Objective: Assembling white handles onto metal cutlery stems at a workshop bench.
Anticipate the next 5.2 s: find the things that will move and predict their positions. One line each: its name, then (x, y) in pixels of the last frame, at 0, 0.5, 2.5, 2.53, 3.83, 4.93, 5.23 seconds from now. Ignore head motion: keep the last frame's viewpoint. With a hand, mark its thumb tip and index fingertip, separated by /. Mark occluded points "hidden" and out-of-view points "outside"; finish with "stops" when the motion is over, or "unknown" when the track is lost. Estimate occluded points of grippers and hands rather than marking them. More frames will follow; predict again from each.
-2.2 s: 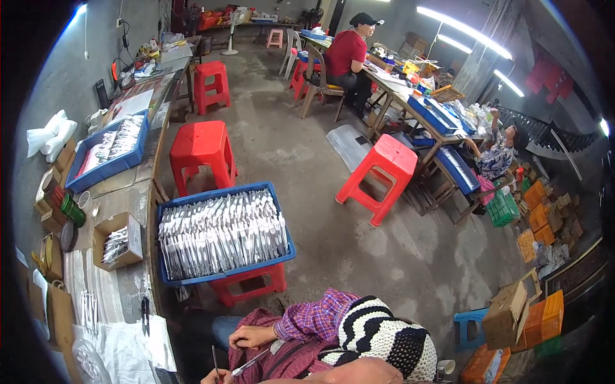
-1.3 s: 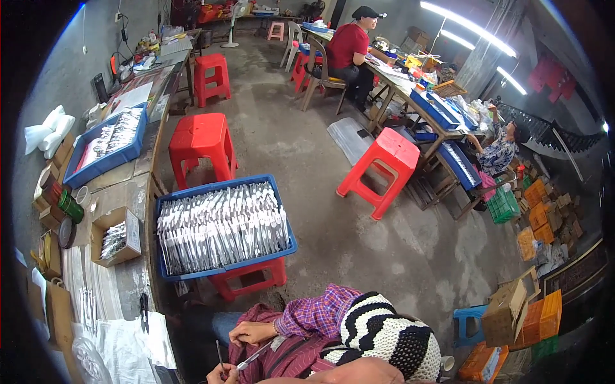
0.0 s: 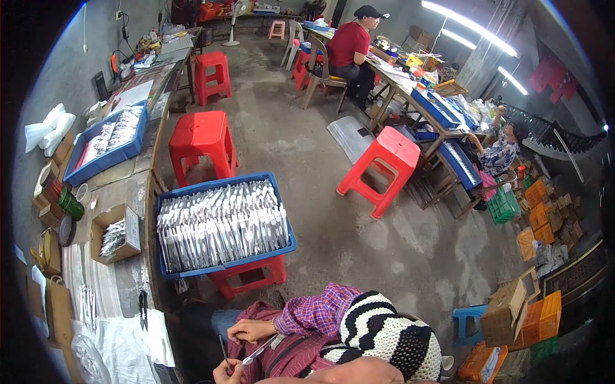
red-handled screwdriver: (225, 356) (228, 354) (200, 356) (200, 355) (208, 354) (213, 366) (215, 368)
metal cutlery stem with white handle: (258, 351) (260, 350) (229, 339) (230, 338) (238, 341) stops
left hand: (241, 361)/(242, 362) (241, 358)/(240, 358) (220, 361)/(222, 361) (221, 361)/(224, 361) (227, 359)/(227, 360) (230, 365)/(233, 368) (232, 367)/(235, 369)

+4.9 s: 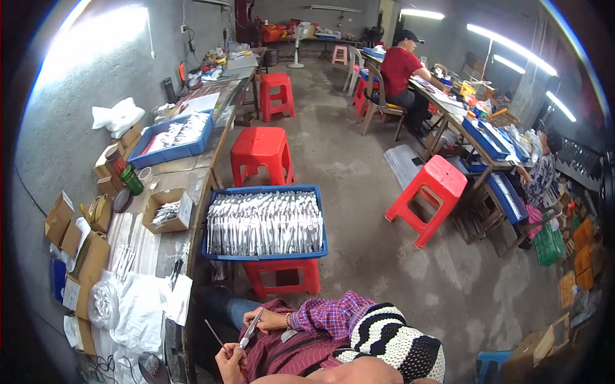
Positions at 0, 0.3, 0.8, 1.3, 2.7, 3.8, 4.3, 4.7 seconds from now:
right hand: (251, 326)/(251, 327) (251, 327)/(250, 328) (251, 331)/(249, 333) (253, 331)/(248, 333) (247, 321)/(247, 326) (177, 275)/(135, 342) (156, 292)/(125, 359) (139, 299)/(115, 353)

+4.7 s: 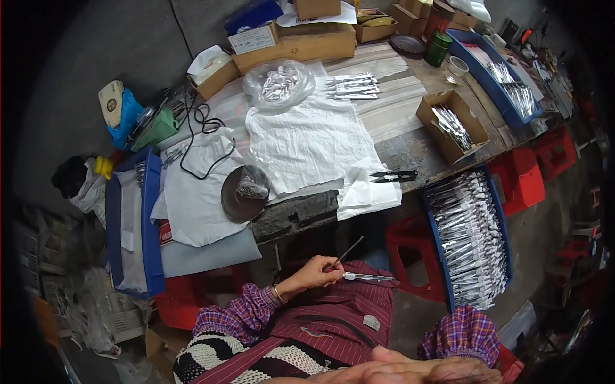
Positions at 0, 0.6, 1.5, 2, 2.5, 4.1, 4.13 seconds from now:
red-handled screwdriver: (341, 257) (342, 259) (346, 259) (354, 271) (342, 270) (340, 253) (340, 253)
metal cutlery stem with white handle: (365, 277) (366, 279) (369, 277) (365, 282) (354, 282) (364, 278) (364, 278)

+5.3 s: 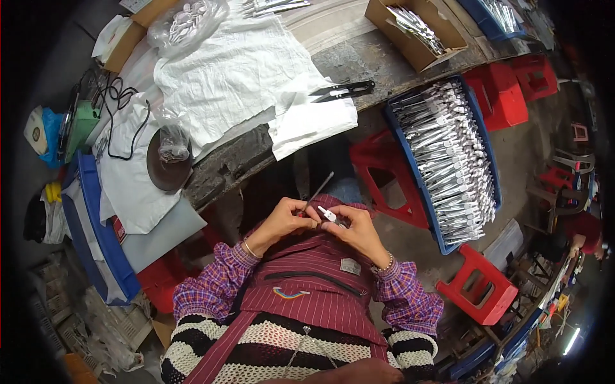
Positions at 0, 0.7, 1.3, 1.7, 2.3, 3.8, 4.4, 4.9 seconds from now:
red-handled screwdriver: (312, 198) (318, 208) (309, 185) (304, 181) (306, 198) (307, 216) (307, 213) (306, 211)
metal cutlery stem with white handle: (332, 218) (329, 225) (346, 208) (350, 210) (342, 210) (339, 207) (334, 209) (333, 208)
left hand: (316, 221)/(317, 220) (316, 230)/(315, 231) (311, 204)/(310, 202) (306, 198)/(308, 193) (300, 216)/(305, 208) (296, 227)/(299, 216) (303, 215)/(307, 217) (296, 221)/(303, 213)
right hand: (327, 226)/(329, 215) (323, 234)/(323, 222) (339, 216)/(340, 209) (346, 216)/(343, 210) (339, 213)/(334, 205) (337, 213)/(333, 204) (332, 212)/(329, 209) (332, 210)/(328, 212)

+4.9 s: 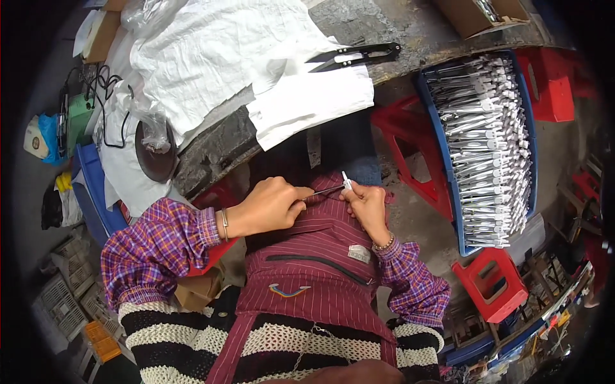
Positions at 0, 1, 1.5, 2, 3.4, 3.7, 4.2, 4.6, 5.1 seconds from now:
red-handled screwdriver: (313, 194) (307, 196) (307, 196) (307, 195) (310, 197) (308, 197) (312, 195) (309, 191) (332, 178)
metal cutlery stem with white handle: (348, 186) (349, 183) (350, 184) (350, 183) (346, 188) (346, 188) (346, 186) (359, 188) (336, 191)
left hand: (301, 206)/(310, 195) (297, 209)/(306, 193) (298, 209)/(306, 193) (297, 207)/(305, 192) (303, 202)/(311, 205) (301, 203)/(307, 197) (299, 206)/(305, 196) (299, 204)/(302, 193) (325, 207)/(326, 193)
right hand: (346, 189)/(343, 189) (348, 189)/(343, 182) (348, 189)/(343, 180) (347, 188)/(342, 180) (345, 190)/(345, 184) (345, 190)/(344, 184) (345, 187)/(344, 183) (353, 191)/(354, 175) (336, 192)/(335, 184)

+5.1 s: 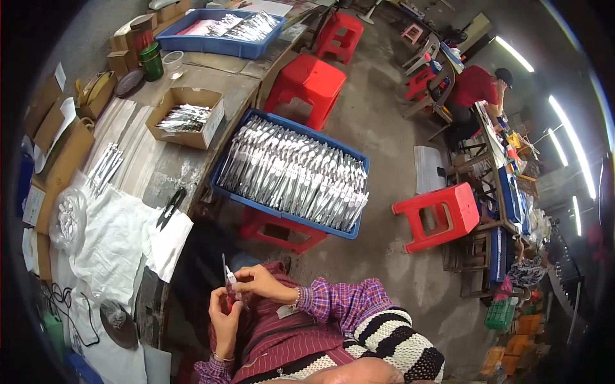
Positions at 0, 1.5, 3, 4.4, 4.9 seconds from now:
red-handled screwdriver: (227, 280) hidden (207, 373) hidden hidden
metal cutlery stem with white handle: (235, 286) (248, 286) (248, 296) (244, 300) (245, 306)
left hand: (240, 301)/(232, 292) (202, 357)/(199, 346) (143, 373)/(141, 357) outside unknown
right hand: (235, 286)/(232, 283) (236, 282)/(233, 288) (235, 292)/(233, 298) (232, 298)/(232, 300) (231, 304)/(231, 306)

